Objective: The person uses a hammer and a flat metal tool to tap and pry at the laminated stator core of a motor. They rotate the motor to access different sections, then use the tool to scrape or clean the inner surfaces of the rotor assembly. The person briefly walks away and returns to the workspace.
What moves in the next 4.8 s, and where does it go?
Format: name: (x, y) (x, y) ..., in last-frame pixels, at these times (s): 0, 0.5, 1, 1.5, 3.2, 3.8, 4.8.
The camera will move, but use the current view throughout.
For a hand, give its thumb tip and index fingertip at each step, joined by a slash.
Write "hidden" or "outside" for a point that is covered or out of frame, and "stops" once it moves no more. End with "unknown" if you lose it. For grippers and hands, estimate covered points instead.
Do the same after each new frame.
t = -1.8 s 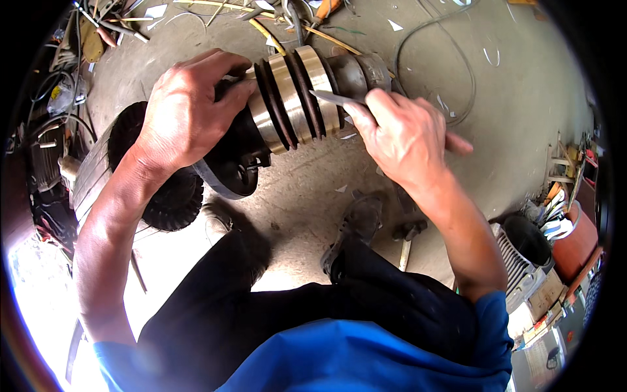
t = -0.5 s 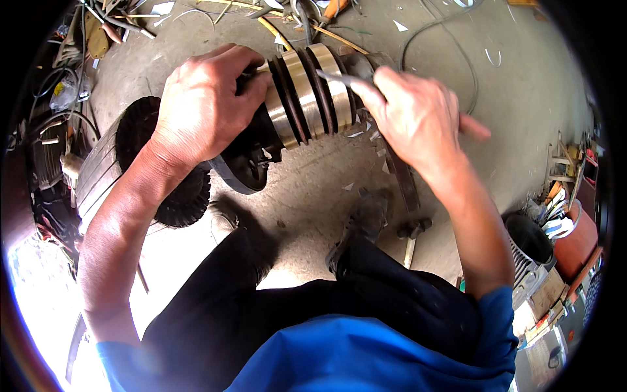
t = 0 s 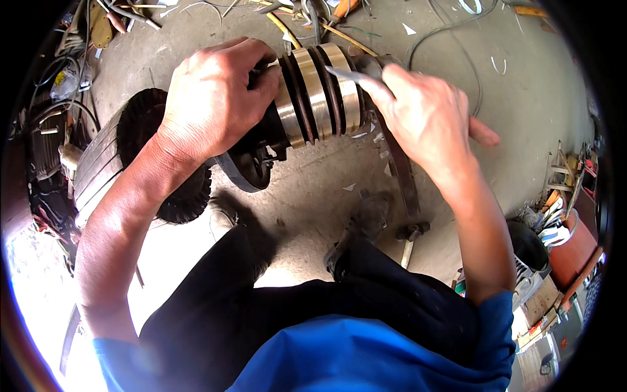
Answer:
scraping knife with red handle: (416, 101) (416, 97) (419, 97) (427, 87) (434, 107) (424, 99) (423, 98)
left hand: (272, 73)/(265, 63) (268, 75)/(264, 59) (270, 73)/(264, 60) (312, 93)/(299, 32) (275, 72)/(270, 61) (270, 70)/(265, 58) (262, 68)/(259, 59)
right hand: (371, 86)/(395, 94) (366, 78)/(395, 86) (370, 85)/(400, 96) (381, 64)/(405, 76) (372, 88)/(409, 99) (366, 84)/(401, 93) (367, 87)/(397, 95)

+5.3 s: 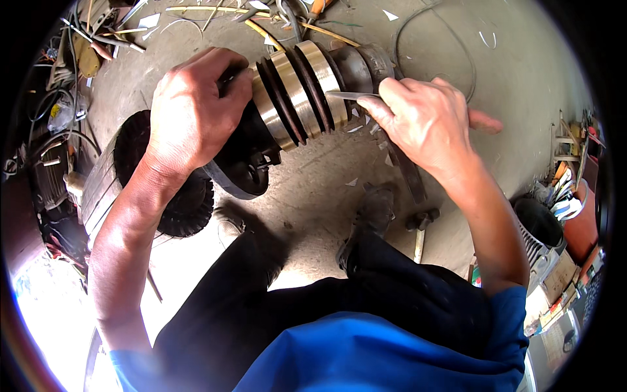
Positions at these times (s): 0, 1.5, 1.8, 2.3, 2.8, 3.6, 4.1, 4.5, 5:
scraping knife with red handle: (416, 106) (407, 108) (406, 106) (413, 128) (404, 108) (407, 129) (406, 106) (405, 115) (407, 112)
right hand: (361, 95)/(394, 97) (354, 106)/(384, 108) (354, 104)/(387, 111) (361, 116)/(393, 121) (353, 107)/(385, 112) (359, 119)/(387, 122) (358, 106)/(389, 110) (357, 113)/(388, 116) (360, 112)/(391, 115)

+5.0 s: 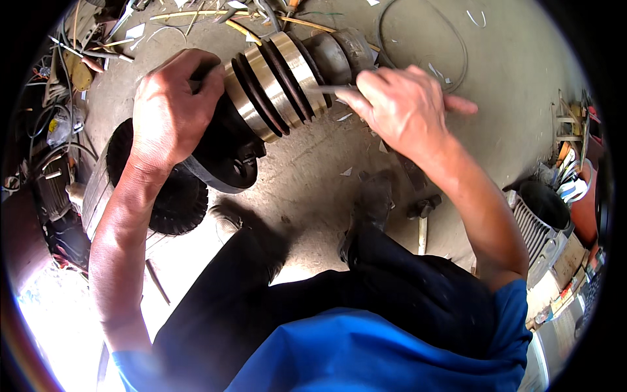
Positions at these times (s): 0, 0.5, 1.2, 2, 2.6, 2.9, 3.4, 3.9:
scraping knife with red handle: (392, 95) (392, 96) (392, 102) (394, 96) (392, 101) (388, 89) (390, 99) (397, 116)
left hand: (219, 73)/(214, 67) (218, 75)/(212, 66) (218, 74)/(213, 66) (218, 73)/(214, 65) (220, 74)/(216, 66) (217, 75)/(212, 68) (220, 72)/(215, 66) (278, 101)/(251, 25)
right hand: (343, 100)/(375, 99) (341, 98)/(371, 97) (341, 103)/(371, 101) (344, 100)/(373, 96) (341, 103)/(373, 100) (335, 93)/(363, 87) (337, 104)/(367, 100) (363, 106)/(383, 114)

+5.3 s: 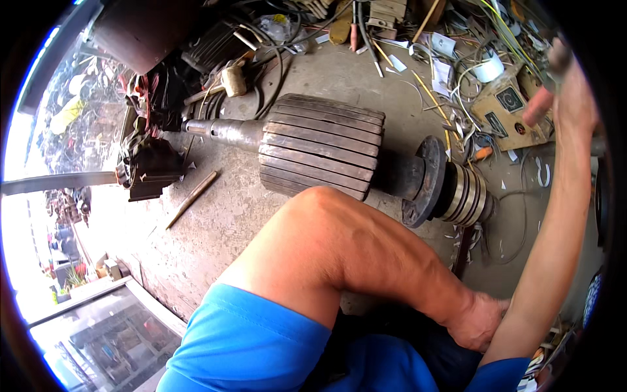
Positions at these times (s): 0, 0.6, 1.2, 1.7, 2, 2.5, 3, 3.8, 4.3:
scraping knife with red handle: (551, 83) (500, 172) (493, 230) (489, 234) (476, 247) (486, 230) (488, 226) (502, 185) (502, 185)
long flat rusty metal bar: (462, 250) (462, 250) (462, 250) (462, 250) (462, 250) (462, 250) (462, 250) (462, 250) (480, 255)
left hand: (487, 346)/(498, 344) (430, 297)/(439, 289) (432, 255)/(444, 247) (429, 257)/(440, 247) (425, 263)/(436, 255) (442, 225)/(466, 196) (429, 236)/(455, 208) (419, 255)/(440, 239) (419, 263)/(434, 251)

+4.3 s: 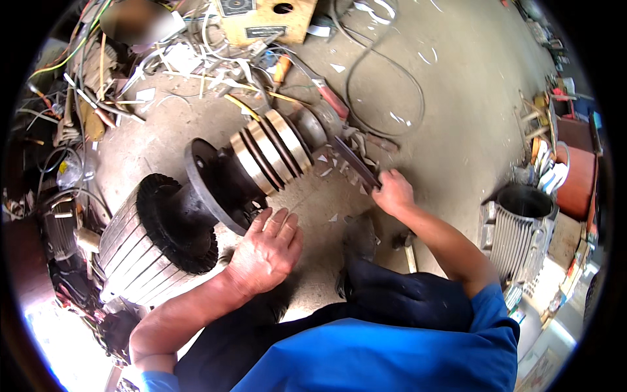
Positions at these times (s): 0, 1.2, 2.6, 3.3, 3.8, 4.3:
long flat rusty metal bar: (361, 167) (277, 90) stops
hammer with pale wooden handle: (409, 255) (411, 262) (373, 146) stops
left hand: (294, 252)/(296, 230) (290, 266)/(299, 247) (309, 298)/(316, 282) (299, 301)/(306, 285) (304, 296)/(308, 283) (307, 299)/(308, 289)
right hand: (376, 191)/(384, 179) (402, 210)/(412, 193) (348, 224)/(355, 210) (373, 223)/(380, 216) (371, 215)/(383, 210) (367, 210)/(381, 202)

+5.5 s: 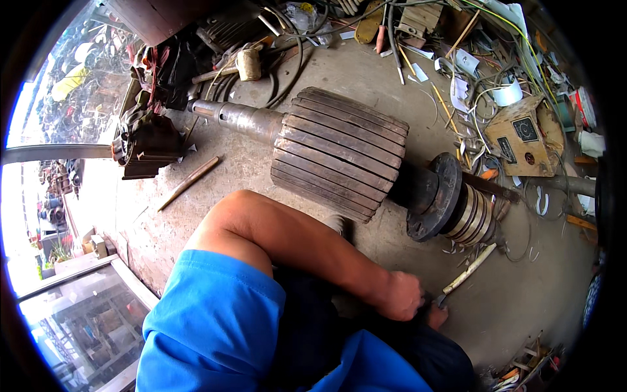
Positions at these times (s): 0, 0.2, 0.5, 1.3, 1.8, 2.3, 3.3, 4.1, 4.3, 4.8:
large motor rotor with brass slip rings: (400, 181) (400, 181) (400, 181) (400, 181) (400, 181) (390, 177) (401, 146) (408, 116) stops
left hand: (400, 312)/(400, 307) (401, 308)/(402, 303) (437, 312)/(446, 302) (529, 92)/(520, 103) (539, 273)/(563, 237) (355, 219)/(372, 182) (402, 131)/(398, 92) (406, 67)/(390, 46) (404, 60)/(389, 47) (396, 56)/(384, 52)
right hand: (433, 303)/(437, 307) (455, 297)/(458, 300) (547, 244)/(550, 242) unknown

